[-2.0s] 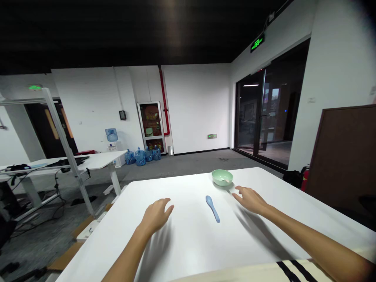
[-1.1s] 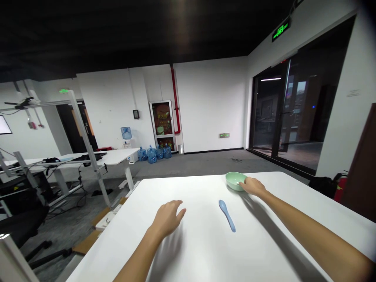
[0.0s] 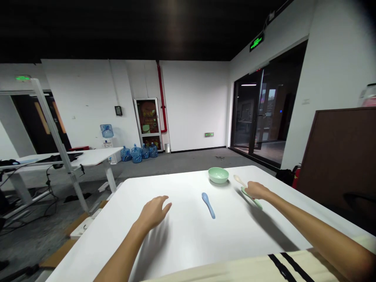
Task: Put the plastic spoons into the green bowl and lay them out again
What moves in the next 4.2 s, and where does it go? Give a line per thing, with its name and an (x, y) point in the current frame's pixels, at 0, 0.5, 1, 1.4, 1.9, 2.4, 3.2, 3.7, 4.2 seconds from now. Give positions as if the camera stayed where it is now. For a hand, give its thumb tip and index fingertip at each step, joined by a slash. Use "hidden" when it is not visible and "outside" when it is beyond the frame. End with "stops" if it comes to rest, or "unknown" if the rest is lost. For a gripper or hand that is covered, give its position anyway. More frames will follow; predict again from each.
beige plastic spoon: (242, 183) (244, 195) stops
green plastic spoon: (253, 199) (253, 199) (253, 199) (253, 199) (251, 194) (243, 191) (227, 198) stops
right hand: (247, 191)/(249, 193) (248, 202)/(248, 203) (249, 204)/(249, 203) (249, 204)/(249, 204) (257, 200)/(256, 200) (246, 194)/(248, 195) (230, 203)/(232, 201) (229, 203)/(232, 203) (227, 184)/(229, 180)

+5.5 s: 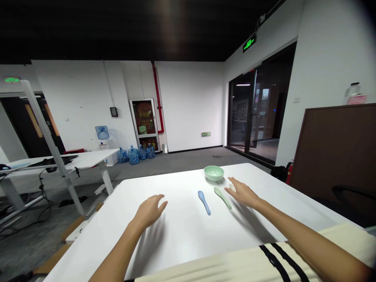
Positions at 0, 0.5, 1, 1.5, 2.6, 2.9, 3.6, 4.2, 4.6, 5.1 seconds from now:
beige plastic spoon: (230, 187) (230, 187) (230, 187) (232, 188) (216, 176) (214, 174) stops
right hand: (226, 188)/(228, 177) (227, 187)/(228, 178) (233, 189)/(240, 190) (240, 193)/(241, 193) (215, 174)/(218, 174) (217, 170)/(220, 170) (223, 185)/(226, 177) (224, 187)/(227, 178) (220, 179)/(223, 175) (214, 173)/(218, 175)

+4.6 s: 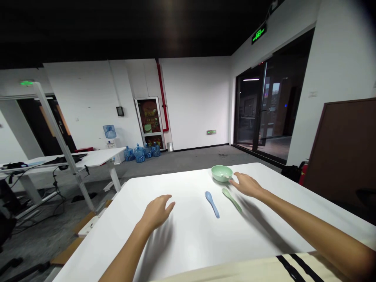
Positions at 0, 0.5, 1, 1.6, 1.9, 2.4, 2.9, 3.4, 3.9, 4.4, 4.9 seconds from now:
beige plastic spoon: (224, 176) (222, 175) (220, 175) (218, 184) (217, 195) (218, 198) stops
blue plastic spoon: (212, 204) (212, 204) (212, 204) (212, 204) (212, 204) (212, 204) (212, 204) (212, 204) (209, 202) (230, 185) (246, 192)
right hand: (230, 180)/(234, 176) (223, 173)/(227, 175) (223, 174)/(226, 175) (221, 190)/(226, 195) (221, 200)/(224, 203) (225, 206)/(227, 211) (225, 209)/(226, 210) (217, 199)/(222, 202) (213, 207)/(214, 203) (232, 190)/(236, 195) (251, 196)/(253, 197)

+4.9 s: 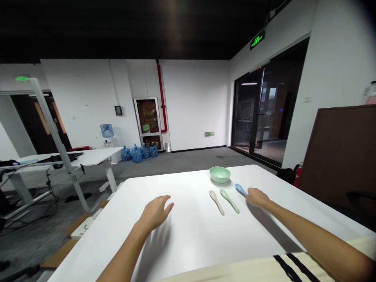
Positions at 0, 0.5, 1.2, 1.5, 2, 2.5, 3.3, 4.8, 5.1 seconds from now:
right hand: (249, 197)/(250, 199) (249, 199)/(250, 200) (238, 182)/(245, 185) (227, 186)/(229, 178) (228, 193)/(229, 184) (229, 193)/(230, 184) (229, 192)/(230, 185) (218, 198)/(225, 202) (218, 207)/(223, 207)

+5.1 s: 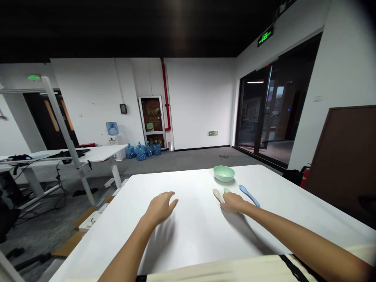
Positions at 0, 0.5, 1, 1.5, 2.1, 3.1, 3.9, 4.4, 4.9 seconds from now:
beige plastic spoon: (220, 198) (220, 196) (223, 173) (225, 173) (226, 174) (227, 177) (227, 177) (227, 177) (225, 174)
right hand: (222, 205)/(227, 206) (222, 202)/(227, 206) (226, 173)/(228, 177) (226, 172)/(229, 174) (228, 171)/(231, 173) (238, 192)/(240, 183) (239, 192)/(241, 184) (234, 182)/(237, 180) (226, 173)/(230, 176)

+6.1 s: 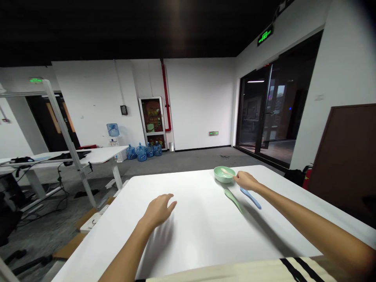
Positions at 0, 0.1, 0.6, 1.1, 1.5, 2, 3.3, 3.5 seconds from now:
beige plastic spoon: (230, 174) (231, 178) (236, 193) (238, 195) (238, 197) (238, 198) (235, 195) (235, 195)
green plastic spoon: (234, 201) (234, 201) (234, 201) (234, 201) (234, 201) (234, 201) (217, 198) (216, 200)
right hand: (234, 178)/(238, 183) (236, 184)/(241, 189) (241, 200)/(244, 199) (241, 201)/(244, 201) (242, 203)/(244, 203) (242, 204)/(244, 205) (220, 202)/(225, 207) (219, 205)/(223, 209)

